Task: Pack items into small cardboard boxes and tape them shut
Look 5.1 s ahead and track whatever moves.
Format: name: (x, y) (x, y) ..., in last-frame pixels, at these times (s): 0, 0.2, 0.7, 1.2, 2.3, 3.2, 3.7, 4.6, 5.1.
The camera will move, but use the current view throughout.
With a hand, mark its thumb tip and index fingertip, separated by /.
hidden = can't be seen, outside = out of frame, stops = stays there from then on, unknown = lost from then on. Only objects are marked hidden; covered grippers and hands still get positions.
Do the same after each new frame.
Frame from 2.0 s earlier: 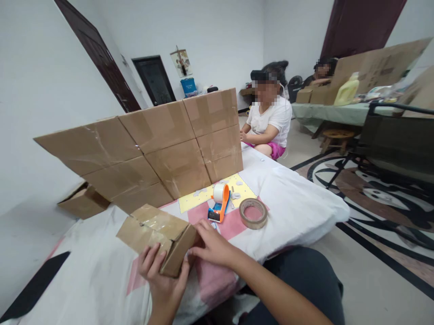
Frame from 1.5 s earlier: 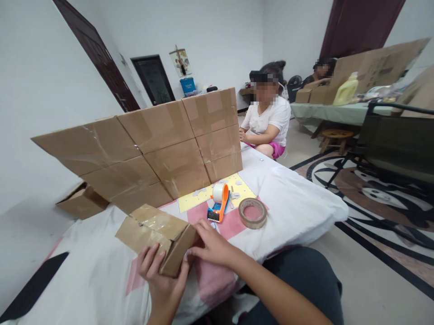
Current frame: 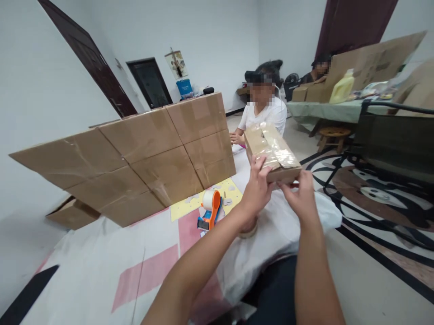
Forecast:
small taped cardboard box: (271, 153) (258, 165) (252, 160) stops
small cardboard box with shiny tape: (72, 213) (72, 213) (72, 213) (72, 213) (69, 204) (60, 214) (52, 219) (13, 263) (76, 264)
yellow snack box: hidden hidden hidden (24, 217) hidden (71, 217) (53, 222) outside outside
left hand: (271, 183)/(272, 169) (262, 183)/(262, 171) (262, 170)/(260, 161) (88, 219)/(92, 225) (84, 213)/(51, 222) (54, 227)/(41, 232) (24, 242)/(31, 236) outside unknown
right hand: (279, 183)/(285, 176) (265, 185)/(273, 176) (271, 189)/(272, 188) (234, 182)/(237, 185) unknown

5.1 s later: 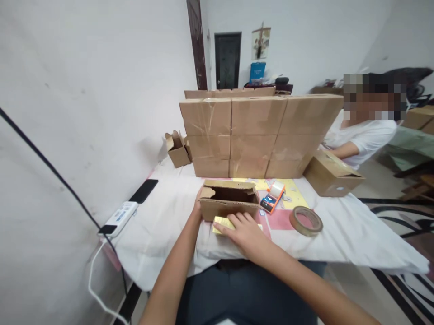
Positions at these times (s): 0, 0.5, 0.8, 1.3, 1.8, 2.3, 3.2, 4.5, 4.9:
small cardboard box with shiny tape: (194, 186) (233, 211) (231, 211) (237, 206) (238, 202) (232, 199) (241, 193) (241, 205) (241, 206)
yellow snack box: (231, 226) (230, 209) (230, 197) (232, 189) (233, 190) (230, 190) (238, 189) hidden hidden

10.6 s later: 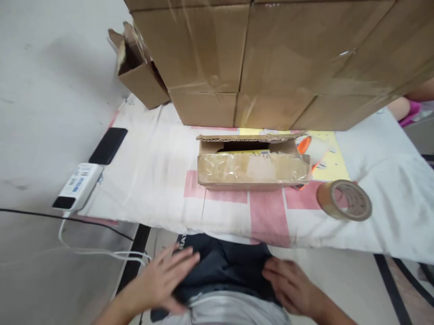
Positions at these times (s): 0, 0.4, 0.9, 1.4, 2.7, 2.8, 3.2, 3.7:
small cardboard box with shiny tape: (251, 164) (244, 160) (232, 148) (226, 145) stops
orange and blue tape dispenser: (309, 155) (309, 155) (305, 161) (297, 153) (295, 158) (293, 158) (295, 156) (302, 156)
left hand: (185, 286)/(197, 282) (252, 183)/(254, 142) (237, 164)/(243, 142) (324, 212)/(316, 206) (286, 176)/(294, 177) (285, 175)/(292, 175) (283, 173)/(289, 172) (292, 176)/(282, 187)
right hand: (279, 298)/(261, 291) (299, 150)/(280, 147) (333, 151)/(340, 148) (307, 142)/(299, 143) (320, 141)/(297, 147) (319, 143)/(296, 145) (325, 144)/(302, 141) (334, 148)/(312, 144)

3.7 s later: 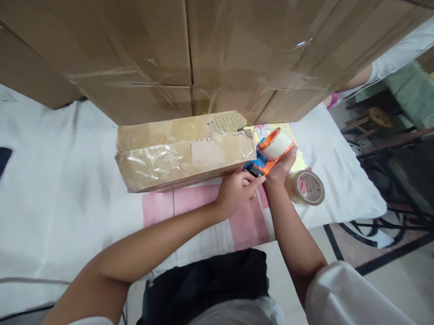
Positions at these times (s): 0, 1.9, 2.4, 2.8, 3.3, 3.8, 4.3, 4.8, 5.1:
orange and blue tape dispenser: (270, 153) (272, 149) (268, 167) (396, 239) (265, 160) (268, 153) stops
strip of clear tape: hidden (257, 178) (262, 187) (266, 195) (257, 201) (259, 246) (210, 158) (189, 135) (185, 132)
left hand: (265, 178)/(257, 190) (262, 182)/(259, 194) (271, 200)/(278, 206) (265, 195)/(254, 205) (264, 211)/(258, 213) (257, 255)/(243, 252) (193, 177)/(192, 145) (193, 174)/(194, 144) (192, 175)/(194, 149)
right hand: (297, 144)/(278, 140) (301, 132)/(281, 138) (286, 140)/(272, 159) outside (288, 148)/(281, 149) (291, 263)/(278, 261) (213, 144)/(214, 151) (195, 129)/(196, 135) (197, 128)/(205, 106)

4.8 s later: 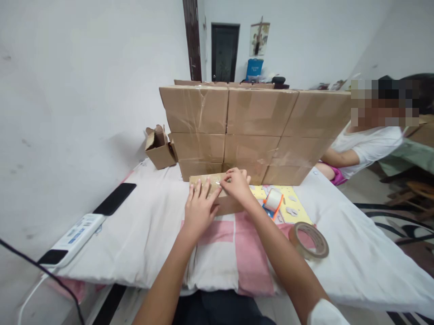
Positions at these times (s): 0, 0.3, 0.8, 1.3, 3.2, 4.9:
small cardboard box with shiny tape: (217, 193) (217, 193) (215, 199) (246, 217) hidden (330, 182)
small open cardboard box: (160, 148) (160, 148) (160, 148) (160, 148) (144, 146) (185, 198)
left hand: (217, 204)/(221, 186) (217, 203)/(220, 189) (221, 211)/(230, 196) (249, 237)/(259, 224) (138, 155)/(137, 154) unknown
right hand: (222, 181)/(222, 184) (223, 180)/(228, 172) (238, 225)/(246, 182) (272, 267)/(285, 223) unknown

